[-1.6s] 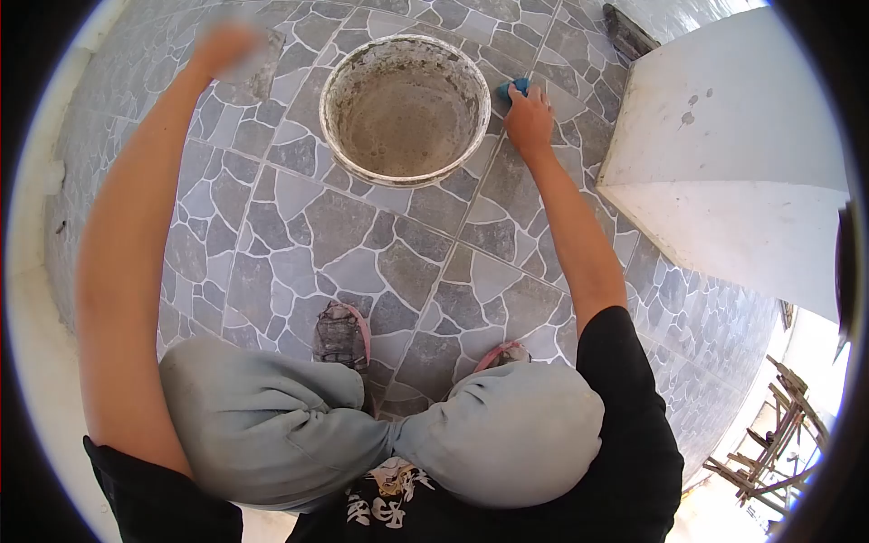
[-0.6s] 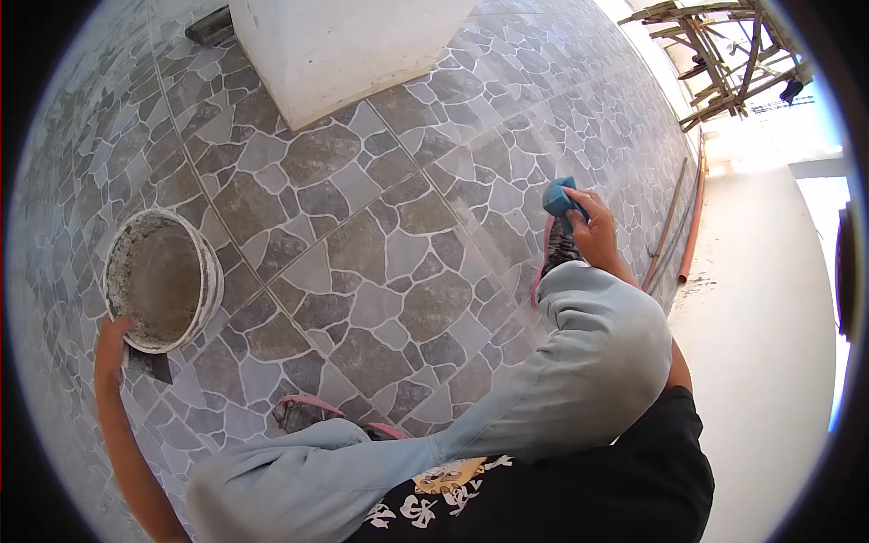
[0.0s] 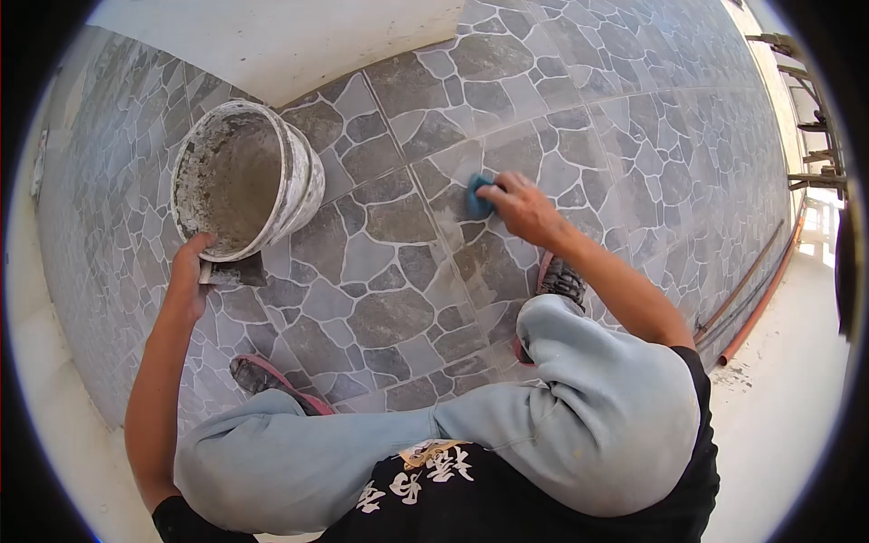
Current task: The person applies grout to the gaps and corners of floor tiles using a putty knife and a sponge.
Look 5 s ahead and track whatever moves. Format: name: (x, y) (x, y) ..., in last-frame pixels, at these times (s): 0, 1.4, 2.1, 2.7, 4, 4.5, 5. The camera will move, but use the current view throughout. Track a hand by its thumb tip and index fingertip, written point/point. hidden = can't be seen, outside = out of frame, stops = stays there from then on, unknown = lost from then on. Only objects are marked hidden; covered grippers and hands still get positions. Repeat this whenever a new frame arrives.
white grout bucket: (244, 181) (289, 205) stops
blue sponge: (479, 195) hidden (378, 125) (592, 172) (494, 353) (502, 348) (628, 280)
wide metal putty knife: (234, 271) hidden (188, 254) (273, 93) outside (469, 81) (478, 97)

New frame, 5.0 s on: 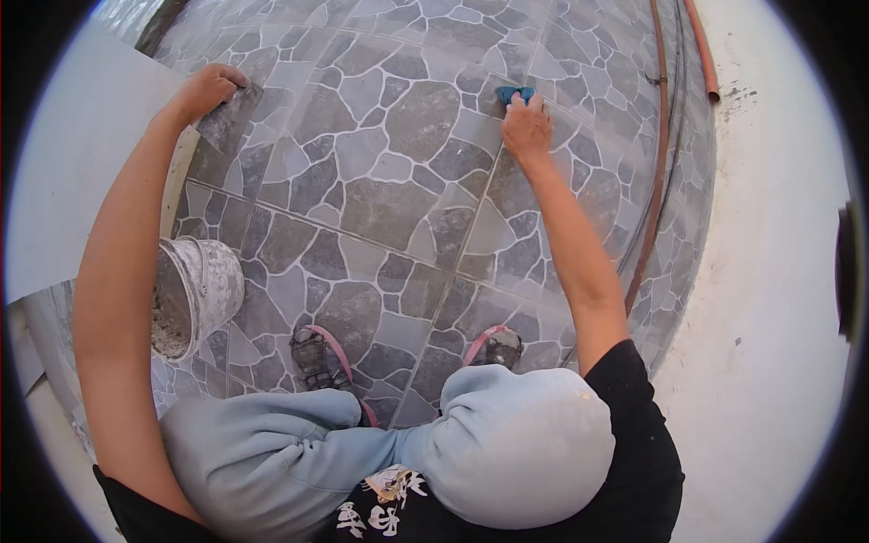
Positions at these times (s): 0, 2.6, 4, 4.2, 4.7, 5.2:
blue sponge: (513, 96) (316, 222) (301, 49) (298, 78) (325, 28) (269, 108)
wide metal putty knife: (230, 117) (200, 186) (321, 331) stops
left hand: (224, 92)/(239, 87) (198, 184)/(206, 138) (322, 345)/(325, 334) (320, 344)/(323, 331) stops
right hand: (509, 114)/(515, 104) (361, 243)/(341, 233) (305, 64)/(305, 57) (308, 78)/(304, 70) (330, 39)/(327, 32) (278, 122)/(272, 110)

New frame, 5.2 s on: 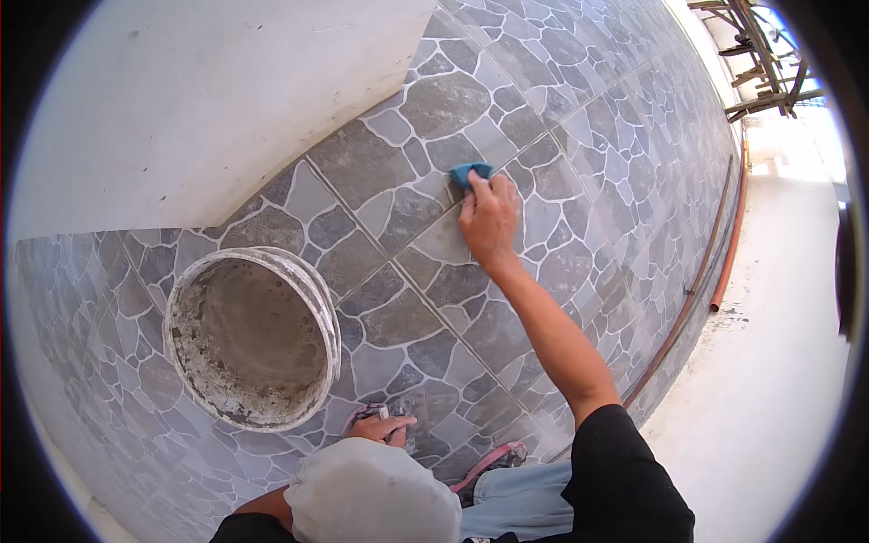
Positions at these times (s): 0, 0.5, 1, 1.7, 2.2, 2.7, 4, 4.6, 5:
blue sponge: (470, 174) (458, 145) (395, 134) (329, 155) (409, 240) (417, 273) (420, 237) (393, 268) (401, 265)
right hand: (471, 198)/(472, 179) (465, 170)/(463, 151) (408, 158)/(401, 136) (361, 162)/(343, 150) (442, 240)/(426, 226) (443, 289)/(427, 270) (422, 255)/(419, 244) (414, 275)/(405, 264) (414, 274)/(395, 264)

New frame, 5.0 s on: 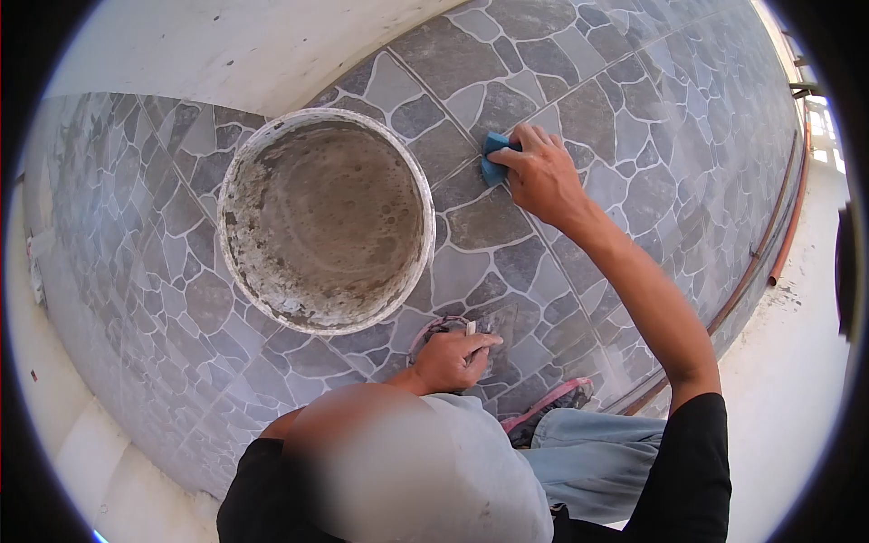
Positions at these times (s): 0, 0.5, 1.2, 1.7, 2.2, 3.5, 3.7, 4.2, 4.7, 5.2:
blue sponge: (496, 157) (539, 261) (631, 389) (656, 433) (644, 433) (531, 500) (566, 483) (614, 458) (549, 490) (591, 467)
wide metal putty knife: (493, 339) (489, 341) (471, 333) (446, 302) (675, 254) (643, 204) (672, 233) (654, 261) (663, 249) (650, 234)
left hand: (483, 349)/(497, 340) (483, 346)/(495, 337) (466, 328)/(473, 314) (441, 296)/(446, 282) (694, 253)/(686, 244) (669, 199)/(656, 190) (693, 232)/(683, 221) (673, 259)/(662, 252) (687, 247)/(673, 237) (671, 230)/(665, 224)
right hand: (509, 169)/(488, 156) (563, 279)/(546, 273) (624, 400)/(636, 388) (647, 433)/(657, 436) (637, 433)/(644, 432) (528, 498)/(536, 497) (563, 481)/(568, 483) (609, 462)/(610, 459) (550, 483)/(546, 488) (578, 471)/(590, 470)

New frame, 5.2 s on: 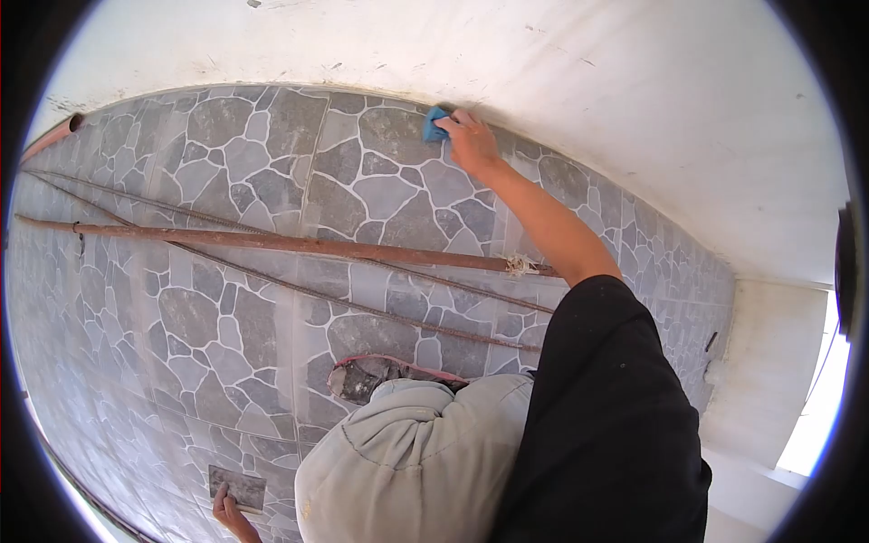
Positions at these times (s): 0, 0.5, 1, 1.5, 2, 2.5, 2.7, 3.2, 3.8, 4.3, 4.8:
blue sponge: (434, 125) (512, 147) (506, 199) (527, 171) (516, 142) (511, 227) (493, 218) (298, 139) (306, 144) (320, 139) (282, 199)
wide metal putty knife: (238, 489) (243, 497) (240, 501) (242, 498) (230, 493) (236, 501) (230, 502) (237, 523) (242, 526) (247, 523) (258, 526)
left hand: (226, 498)/(221, 483) (234, 508)/(230, 494) (232, 510)/(227, 495) (231, 507)/(228, 493) (222, 503)/(218, 488) (225, 510)/(219, 495) (219, 515)/(213, 500) (232, 537)/(223, 524) (236, 537)/(228, 524) (239, 536)/(231, 523) (251, 541)/(243, 526)
right hand: (455, 144)/(440, 124) (515, 171)/(511, 159) (516, 200)/(510, 185) (531, 192)/(525, 181) (524, 163)/(519, 148) (524, 222)/(514, 214) (506, 216)/(500, 202) (313, 139)/(300, 128) (315, 163)/(309, 157) (328, 136)/(324, 131) (294, 175)/(286, 164)

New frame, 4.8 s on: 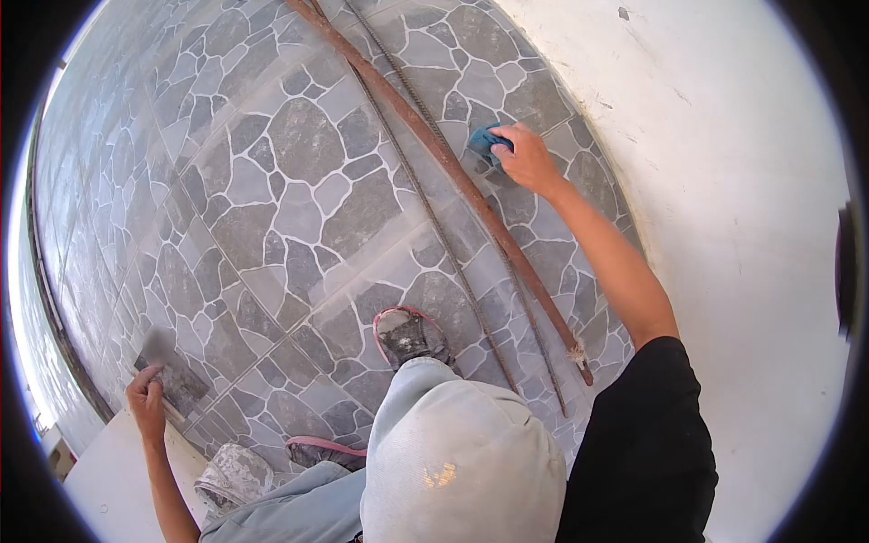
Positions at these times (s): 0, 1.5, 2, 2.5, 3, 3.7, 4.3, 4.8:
white grout bucket: (234, 479) (240, 479) (206, 441) (256, 253) (254, 225) (246, 225) stops
blue sponge: (486, 145) (163, 422) (256, 321) (551, 454) (325, 413) hidden hidden hidden
wide metal putty knife: (174, 376) (276, 523) (216, 504) (227, 333) (219, 306) (95, 341) (121, 333) (133, 321)
left hand: (154, 384)/(157, 363) (249, 513)/(260, 512) (194, 483)/(200, 480) (201, 303)/(202, 314) (189, 268)/(201, 294) (69, 335)/(87, 350) (99, 327)/(115, 335) (110, 307)/(124, 321)
right hand: (515, 141)/(514, 126) (156, 423)/(150, 412) (252, 339)/(233, 282) (556, 484)/(560, 429) (378, 450)/(386, 393) (260, 194)/(258, 176) (196, 289)/(230, 249) (230, 280)/(222, 255)

